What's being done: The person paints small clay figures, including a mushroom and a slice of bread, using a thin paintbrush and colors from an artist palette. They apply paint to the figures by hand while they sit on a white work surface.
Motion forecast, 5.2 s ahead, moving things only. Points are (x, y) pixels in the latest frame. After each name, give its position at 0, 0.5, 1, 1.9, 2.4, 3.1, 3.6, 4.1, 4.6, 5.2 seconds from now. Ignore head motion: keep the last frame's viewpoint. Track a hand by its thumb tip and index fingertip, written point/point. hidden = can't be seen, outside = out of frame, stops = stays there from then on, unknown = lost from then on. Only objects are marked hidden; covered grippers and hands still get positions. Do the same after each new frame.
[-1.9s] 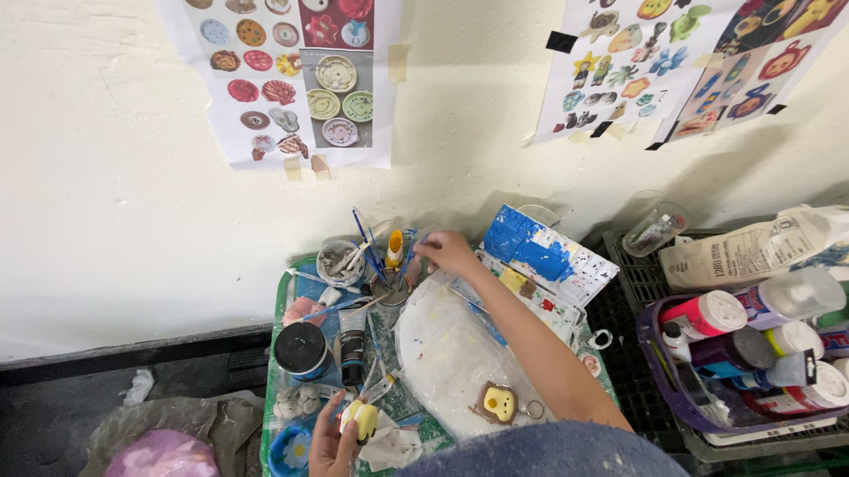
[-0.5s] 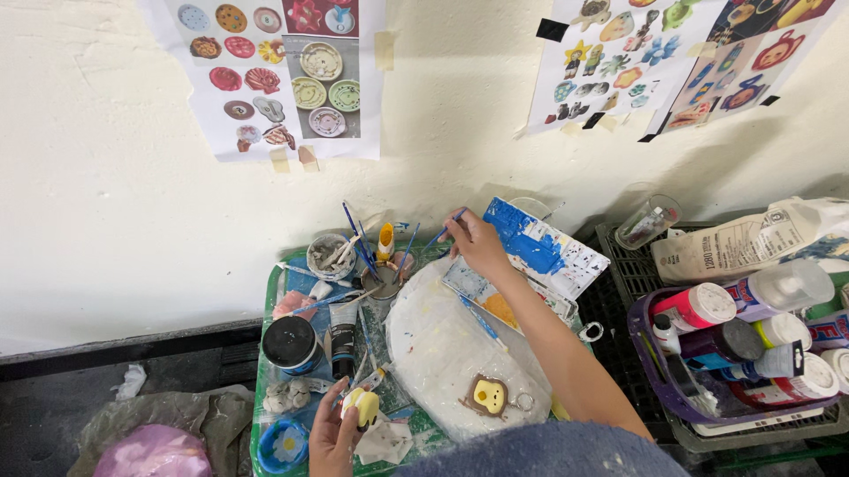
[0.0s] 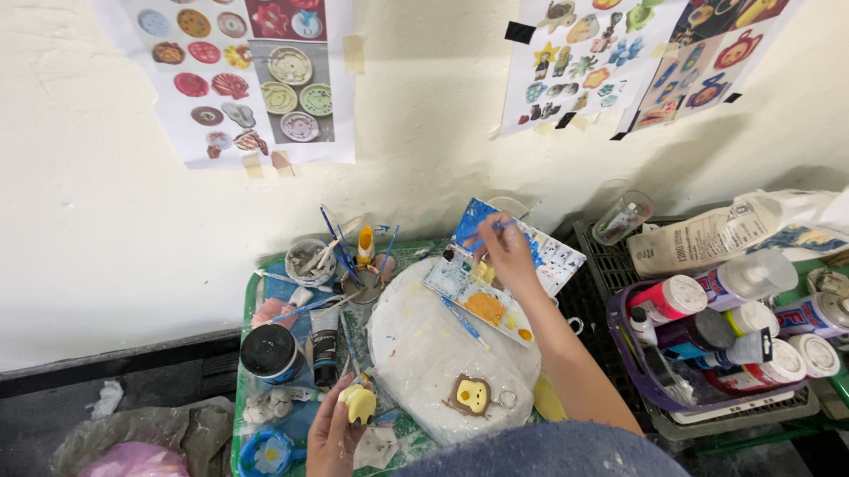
thin blue paintbrush: (486, 232) (395, 437) (403, 434) (573, 299) (531, 275) (540, 281) (538, 339) (516, 353) (511, 351) (507, 355)
yellow clay cake figure with red berries: (357, 403) (324, 456) (337, 438) (432, 353) (445, 341) (426, 335) (426, 338) stops
left hand: (341, 402)/(348, 381) (306, 455)/(315, 432) (319, 438)/(330, 417) (426, 350)/(421, 325) (427, 337)/(440, 321) (411, 336)/(426, 313) (411, 336)/(428, 316) stops
right hand: (483, 224)/(484, 230) (400, 443)/(396, 432) (403, 436)/(406, 427) (564, 293)/(567, 295) (535, 270)/(535, 272) (527, 281)/(533, 279) (524, 335)/(518, 334) (490, 354)/(493, 351) (489, 352)/(492, 348) (483, 355)/(484, 352)

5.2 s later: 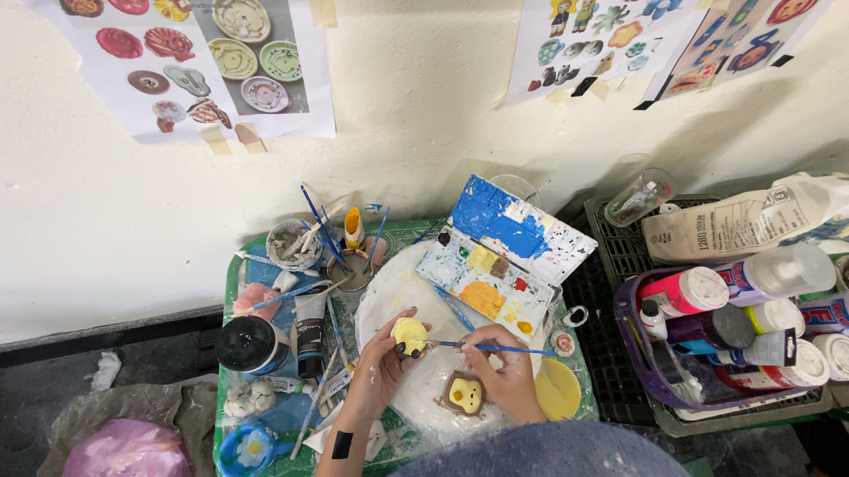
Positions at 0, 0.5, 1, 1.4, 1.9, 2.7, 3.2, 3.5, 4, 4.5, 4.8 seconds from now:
thin blue paintbrush: (494, 348) (492, 357) (492, 368) (485, 366) (497, 357) (509, 346) (516, 345) (513, 339) (514, 338) (513, 344) (520, 340)
left hand: (393, 334)/(415, 310) (393, 336)/(414, 310) (393, 335)/(413, 309) (393, 335)/(413, 310) (396, 339)/(416, 311) (414, 350)/(416, 314) (419, 355)/(415, 315) (422, 357)/(415, 315) (427, 362)/(409, 311) stops
right hand: (468, 349)/(470, 345) (462, 356)/(465, 350) (461, 366)/(465, 359) (458, 366)/(462, 360) (468, 353)/(471, 350) (486, 345)/(491, 342) (498, 341)/(499, 341) (490, 337)/(492, 339) stops

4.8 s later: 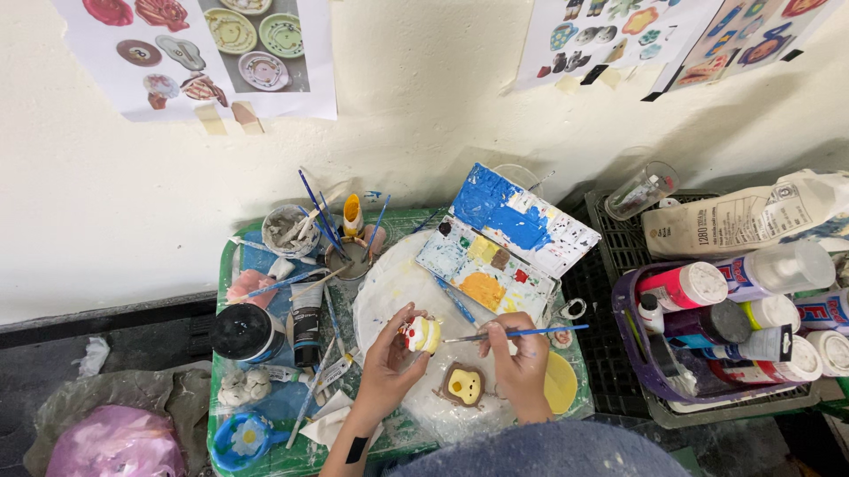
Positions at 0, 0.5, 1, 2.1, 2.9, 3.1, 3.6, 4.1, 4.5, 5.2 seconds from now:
thin blue paintbrush: (520, 334) (514, 334) (505, 332) (509, 352) (507, 369) (555, 345) (547, 342) (502, 365) (514, 369) (500, 349)
yellow clay cake figure with red berries: (423, 334) (423, 334) (423, 335) (422, 335) (420, 336) (415, 332) (403, 330) (402, 346) stops
left hand: (427, 356)/(411, 304) (427, 356)/(412, 306) (428, 357)/(413, 307) (428, 357)/(412, 308) (427, 357)/(411, 309) (417, 350)/(406, 306) (400, 345)/(399, 305) (409, 367)/(392, 321) (408, 370)/(390, 325) (390, 362)/(398, 325)
right hand: (492, 326)/(491, 330) (486, 328)/(487, 331) (475, 328)/(477, 331) (472, 337)/(475, 336) (478, 357)/(483, 352) (536, 334)/(531, 338) (536, 333)/(526, 339) (481, 359)/(479, 354) (491, 359)/(485, 358) (482, 346)/(477, 347)

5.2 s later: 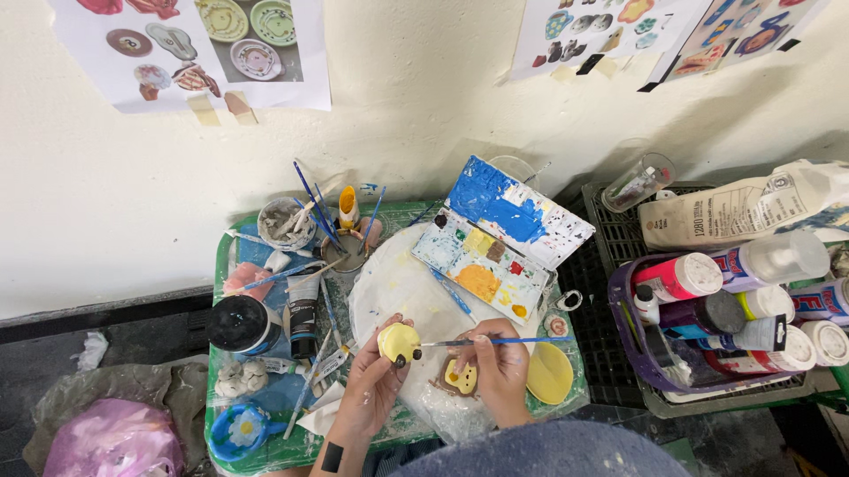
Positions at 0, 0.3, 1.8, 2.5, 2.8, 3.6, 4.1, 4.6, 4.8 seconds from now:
thin blue paintbrush: (499, 341) (501, 337) (516, 348) (517, 349) (519, 349) (524, 346) (532, 345) (558, 343) (552, 360)
left hand: (388, 353)/(397, 317) (392, 354)/(398, 317) (413, 374)/(404, 332) (422, 372)/(405, 327) (422, 370)/(407, 325) (416, 363)/(396, 319) (429, 347)/(411, 307) (449, 356)/(446, 335) (365, 388)/(361, 367)
right hand: (481, 337)/(476, 338) (481, 331)/(478, 331) (495, 342)/(492, 342) (500, 343)/(496, 345) (500, 343)/(496, 345) (507, 340)/(504, 341) (519, 336)/(514, 340) (540, 336)/(540, 333) (536, 350)/(526, 346)

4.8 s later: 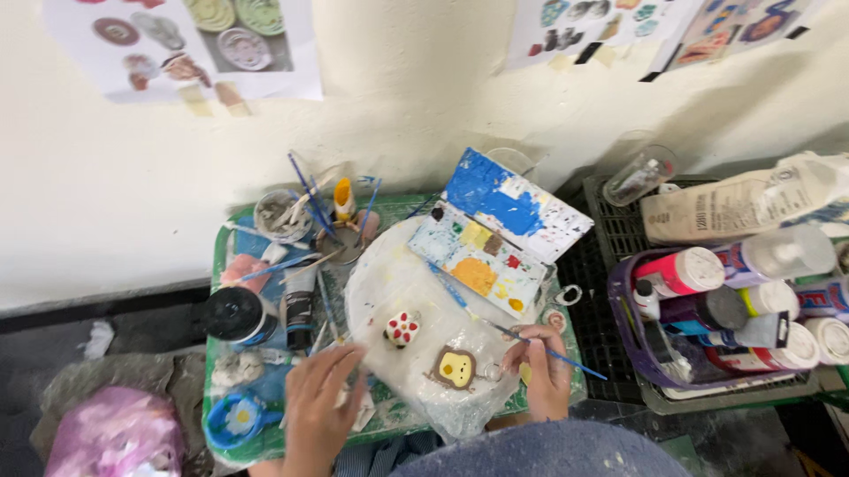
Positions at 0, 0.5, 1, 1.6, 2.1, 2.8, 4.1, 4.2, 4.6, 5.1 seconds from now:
thin blue paintbrush: (549, 351) (395, 474) (397, 464) (384, 453) (404, 470) (428, 462) (413, 466) (414, 466) (402, 470) (531, 433)
left hand: (360, 376)/(356, 356) (318, 454)/(305, 433) (332, 447)/(328, 417) (325, 446)/(330, 414) (322, 445)/(316, 422) (329, 441)/(322, 423) (332, 449)/(333, 424) (331, 447)/(334, 422) (333, 448)/(330, 432) (367, 435)/(353, 441)
right hand: (533, 341)/(523, 338) (375, 465)/(373, 450) (376, 457)/(369, 445) (392, 466)/(375, 456) (385, 463)/(375, 450) (406, 444)/(399, 435) (394, 463)/(386, 451) (394, 464)/(387, 452) outside (523, 441)/(520, 427)

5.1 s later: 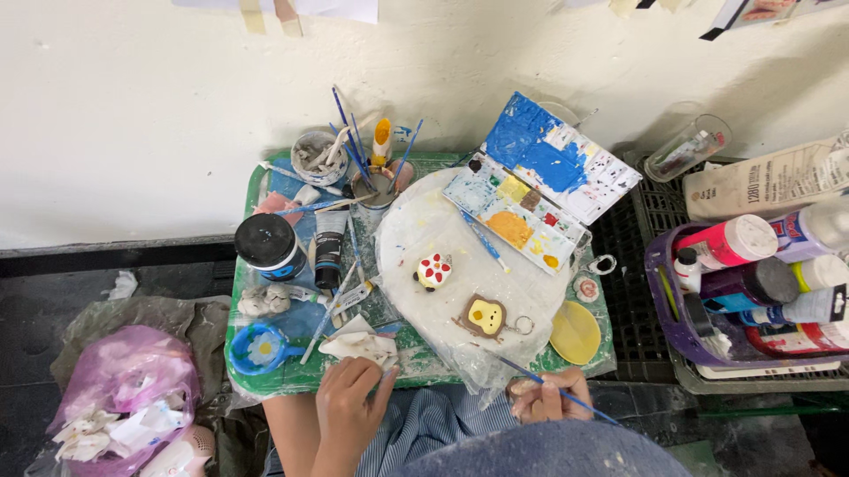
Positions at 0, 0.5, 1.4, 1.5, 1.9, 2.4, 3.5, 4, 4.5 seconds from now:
thin blue paintbrush: (554, 390) (562, 384) (588, 381) (589, 380) (601, 386) hidden (235, 296) (244, 325) (340, 349)
paint jar with blue and black label: (273, 252) (273, 252) (273, 252) (273, 252) (273, 252) (265, 252) (240, 346) (240, 373) (273, 383)
black jar lid: (264, 240) (264, 240) (264, 240) (264, 240) (264, 240) (256, 235) (207, 302) (220, 340) (301, 335)
left hand: (394, 372)/(380, 375) (423, 372)/(415, 366) (462, 386)/(462, 367) (465, 387)/(465, 371) (412, 366)/(404, 361) (265, 275)/(221, 236) (241, 356)/(251, 282) (245, 393)/(253, 333) (293, 373)/(272, 335)
right hand: (546, 397)/(544, 384) (557, 379)/(555, 375) (579, 371)/(578, 371) (579, 372)/(578, 371) (600, 377)/(601, 380) (282, 297)/(298, 276) (174, 340)/(184, 297) (208, 383)/(226, 317) (284, 385)/(325, 325)

